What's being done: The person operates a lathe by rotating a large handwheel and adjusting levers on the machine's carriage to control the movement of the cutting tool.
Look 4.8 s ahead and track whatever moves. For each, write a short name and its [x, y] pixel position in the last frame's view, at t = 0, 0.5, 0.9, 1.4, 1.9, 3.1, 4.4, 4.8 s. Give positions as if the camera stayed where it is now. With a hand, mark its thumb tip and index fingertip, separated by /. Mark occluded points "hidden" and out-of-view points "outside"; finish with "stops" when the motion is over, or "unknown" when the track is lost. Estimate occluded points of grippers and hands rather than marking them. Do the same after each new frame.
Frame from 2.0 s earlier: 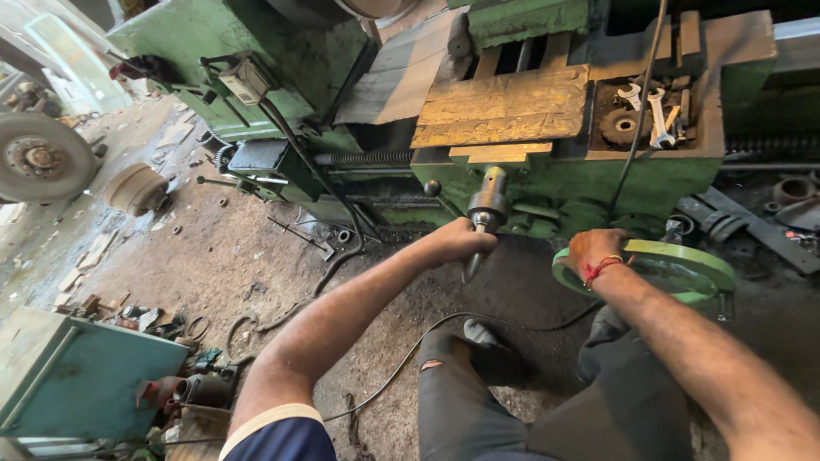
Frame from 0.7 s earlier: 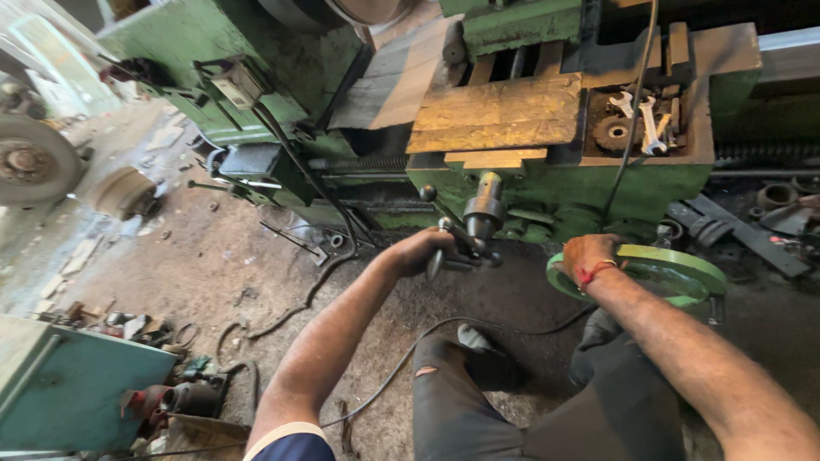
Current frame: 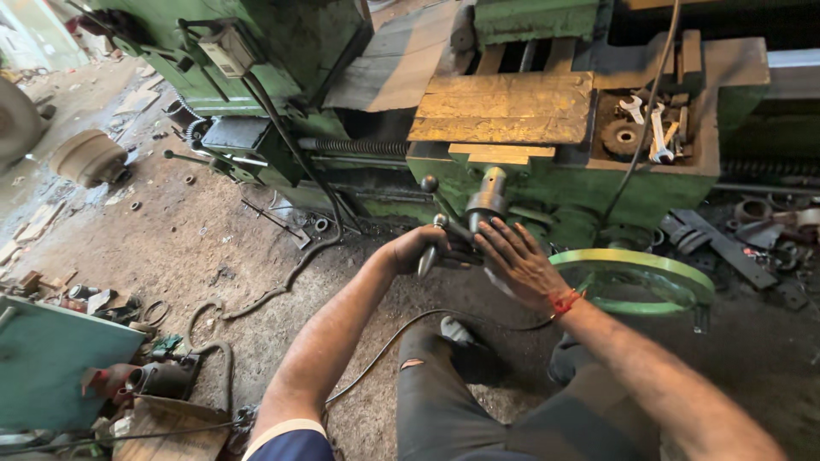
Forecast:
steel cross-slide crank handle: [455, 254] [451, 237] [460, 238] [465, 242] [470, 243] stops
left hand: [445, 246]/[471, 244] [439, 245]/[473, 244] [449, 249]/[452, 236] [460, 248]/[453, 248] [464, 248]/[457, 246] [471, 250]/[466, 246] [482, 251]/[476, 256] [482, 252]/[483, 254]
right hand: [493, 270]/[477, 237] [488, 250]/[462, 235] [487, 247]/[461, 237] [488, 248]/[463, 238] [491, 258]/[477, 235] [481, 244]/[479, 229] [478, 235]/[477, 226] [476, 233]/[479, 229]

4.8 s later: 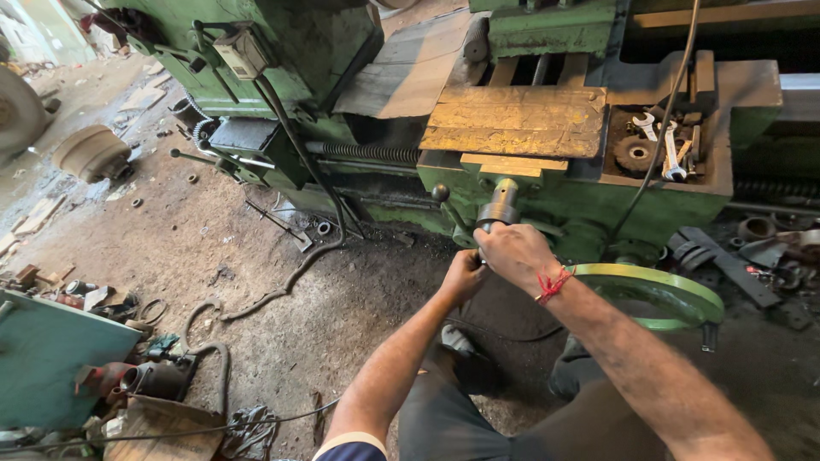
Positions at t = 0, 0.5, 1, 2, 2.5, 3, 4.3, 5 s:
left hand: [491, 265]/[491, 267] [498, 265]/[498, 269] [502, 264]/[506, 265] [506, 264]/[504, 248] [523, 273]/[522, 261] [511, 265]/[520, 260] [527, 249]/[530, 274] [526, 240]/[531, 263]
right hand: [486, 246]/[490, 242] [482, 244]/[485, 243] [481, 248]/[483, 244] [448, 244]/[433, 223] [443, 240]/[440, 233] [442, 241]/[444, 238] [447, 247]/[451, 247] [449, 253]/[451, 251]

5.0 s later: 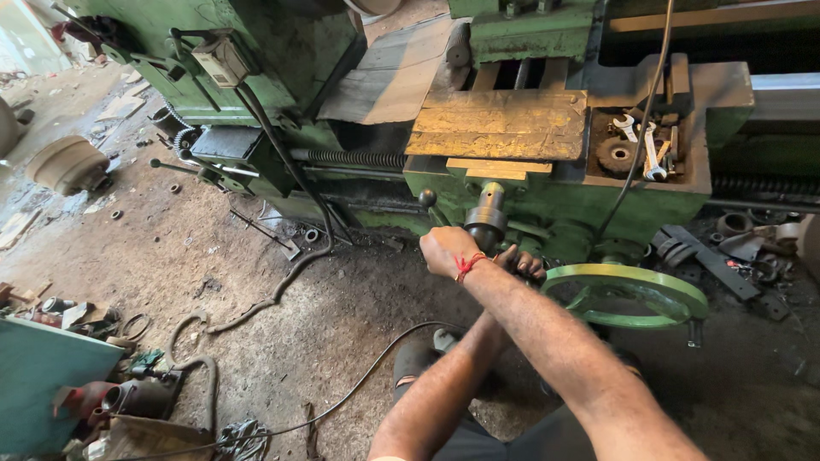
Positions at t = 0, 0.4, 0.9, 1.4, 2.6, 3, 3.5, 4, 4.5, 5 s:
left hand: [511, 242]/[516, 264] [509, 242]/[512, 262] [506, 241]/[507, 264] [457, 261]/[485, 244] [474, 260]/[465, 257] [474, 261]/[466, 257] [482, 256]/[473, 257] [483, 256]/[479, 262] [505, 262]/[502, 262] [502, 254]/[496, 250]
right hand: [436, 257]/[438, 255] [436, 259]/[437, 258] [439, 264]/[441, 261] [474, 243]/[490, 239] [480, 225]/[471, 228] [470, 212]/[460, 230] [450, 210]/[445, 228] [436, 210]/[436, 227] [433, 212]/[435, 224] [427, 217]/[436, 226]

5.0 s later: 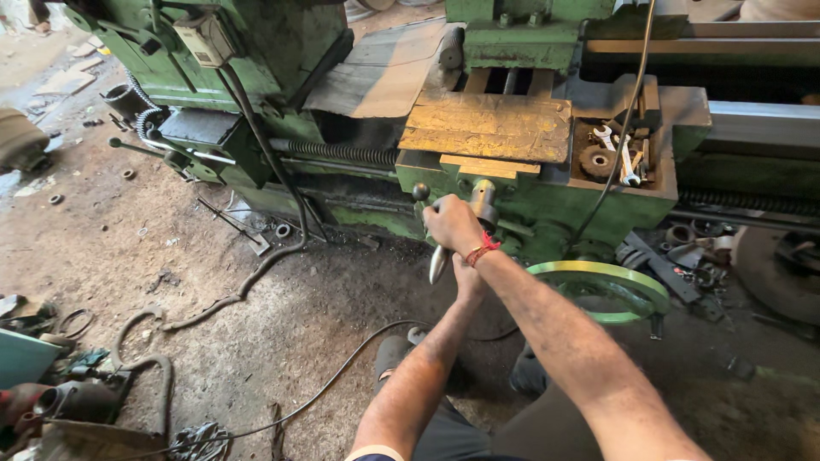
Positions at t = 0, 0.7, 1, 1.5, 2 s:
left hand: [490, 250]/[483, 246] [489, 248]/[499, 242] [497, 249]/[504, 249] [504, 240]/[499, 252] [502, 236]/[498, 251]
right hand: [427, 209]/[433, 220] [423, 213]/[430, 219] [421, 216]/[429, 223] [419, 223]/[427, 227] [417, 228]/[424, 232]

